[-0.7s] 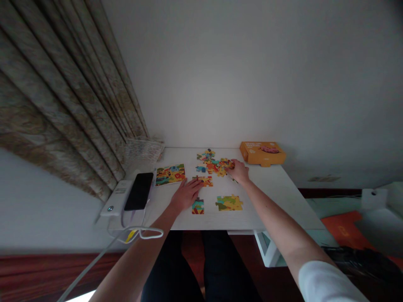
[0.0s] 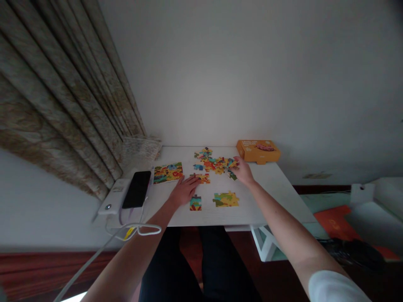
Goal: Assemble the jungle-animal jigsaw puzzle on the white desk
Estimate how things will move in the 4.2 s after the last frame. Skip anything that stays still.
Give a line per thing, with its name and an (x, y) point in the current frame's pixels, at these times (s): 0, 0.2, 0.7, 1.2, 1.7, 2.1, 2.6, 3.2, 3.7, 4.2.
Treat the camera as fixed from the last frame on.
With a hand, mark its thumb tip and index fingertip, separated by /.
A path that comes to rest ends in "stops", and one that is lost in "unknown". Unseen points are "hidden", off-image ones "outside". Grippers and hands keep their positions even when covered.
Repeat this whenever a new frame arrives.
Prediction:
blue and yellow puzzle piece: (235, 164) (238, 167) (223, 183) (217, 190) (214, 188) (212, 186) (206, 186) stops
left hand: (194, 188)/(201, 183) (196, 185)/(202, 180) (220, 179)/(217, 175) (216, 191)/(211, 191) (211, 189)/(208, 189) (194, 186)/(201, 182) (192, 190)/(201, 180) (193, 190)/(202, 183) (196, 190)/(202, 184) (199, 190)/(203, 183)
right hand: (231, 168)/(232, 159) (235, 170)/(237, 161) (224, 190)/(224, 176) (221, 190)/(222, 186) (215, 196)/(215, 183) (212, 194)/(210, 182) (208, 194)/(207, 183) (209, 193)/(206, 184) (209, 193)/(207, 184) (224, 176)/(222, 172)

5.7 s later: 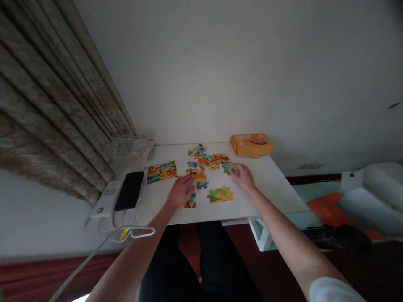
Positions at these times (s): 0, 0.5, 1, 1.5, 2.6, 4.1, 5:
yellow puzzle piece with dark toucan pattern: (201, 148) (201, 148) (201, 148) (202, 147) (212, 184) stops
left hand: (193, 186)/(195, 180) (203, 169)/(206, 164) (200, 156)/(197, 151) (204, 150)/(200, 146) (208, 192)/(212, 181) (197, 189)/(202, 183) (203, 192)/(212, 188)
right hand: (231, 170)/(232, 165) (232, 170)/(232, 166) (232, 171)/(231, 167) (229, 172)/(228, 168) (229, 171)/(229, 170) (210, 180)/(210, 178) (218, 195)/(213, 188)

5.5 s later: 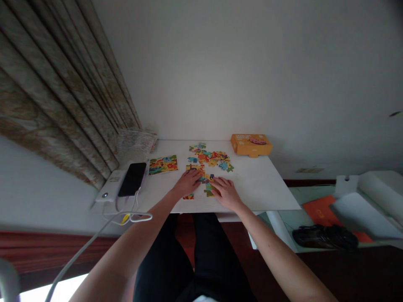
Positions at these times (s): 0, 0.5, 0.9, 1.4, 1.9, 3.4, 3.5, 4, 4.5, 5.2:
left hand: (199, 182)/(203, 175) (199, 182)/(203, 175) (198, 181)/(203, 176) (200, 185)/(206, 180) (202, 189)/(207, 181) (199, 188)/(205, 183) (198, 188)/(205, 183) (197, 187)/(204, 183) (197, 188)/(203, 183) (193, 186)/(199, 182)
right hand: (212, 190)/(208, 183) (212, 190)/(209, 183) (211, 191)/(209, 182) (211, 192)/(208, 183) (210, 191)/(208, 183) (208, 183)/(207, 172) (207, 183)/(206, 172) (212, 183)/(210, 178) (215, 184)/(212, 177) (216, 187)/(215, 181)

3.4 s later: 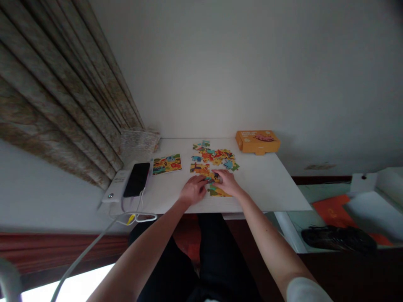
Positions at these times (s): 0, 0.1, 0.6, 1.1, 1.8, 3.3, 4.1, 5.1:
green and turquoise puzzle piece: (211, 151) (211, 151) (211, 151) (211, 151) (211, 151) (210, 151) (216, 145) (224, 169)
right hand: (212, 183)/(211, 171) (212, 183)/(210, 172) (217, 183)/(214, 177) (219, 183)/(217, 177) (221, 187)/(220, 180) (212, 154)/(209, 149) (218, 146)/(217, 143) (226, 166)/(224, 163)

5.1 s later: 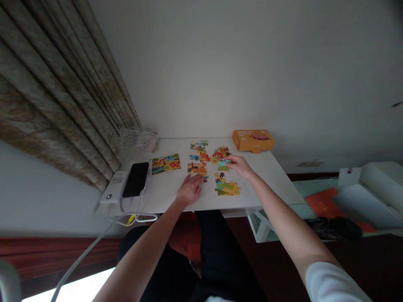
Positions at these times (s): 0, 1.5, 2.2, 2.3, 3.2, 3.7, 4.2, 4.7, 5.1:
green and turquoise puzzle piece: (223, 166) (208, 186) (204, 191) stops
left hand: (197, 187)/(205, 179) (206, 192)/(206, 178) (191, 184)/(199, 179) (193, 189)/(200, 184) (196, 199)/(202, 193) (196, 198)/(201, 192) (192, 197)/(197, 194) (195, 201)/(202, 195) (191, 181)/(197, 176)
right hand: (225, 164)/(222, 161) (210, 180)/(207, 181) (212, 185)/(206, 183) (212, 184)/(208, 184) (203, 192)/(202, 188) stops

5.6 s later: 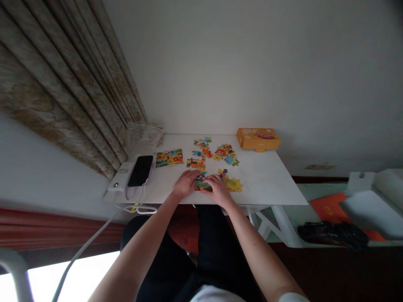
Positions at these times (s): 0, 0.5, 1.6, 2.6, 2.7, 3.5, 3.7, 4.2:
left hand: (193, 181)/(202, 175) (193, 181)/(202, 178) (201, 185)/(204, 180) (202, 187)/(203, 179) (203, 189)/(203, 179) (202, 188)/(204, 179) (202, 188)/(204, 179) (193, 184)/(200, 180)
right hand: (202, 189)/(202, 184) (202, 190)/(201, 185) (209, 182)/(206, 182) (208, 183)/(205, 182) (208, 183)/(205, 182) (208, 182)/(205, 182) (207, 183)/(205, 182) (202, 188)/(199, 184)

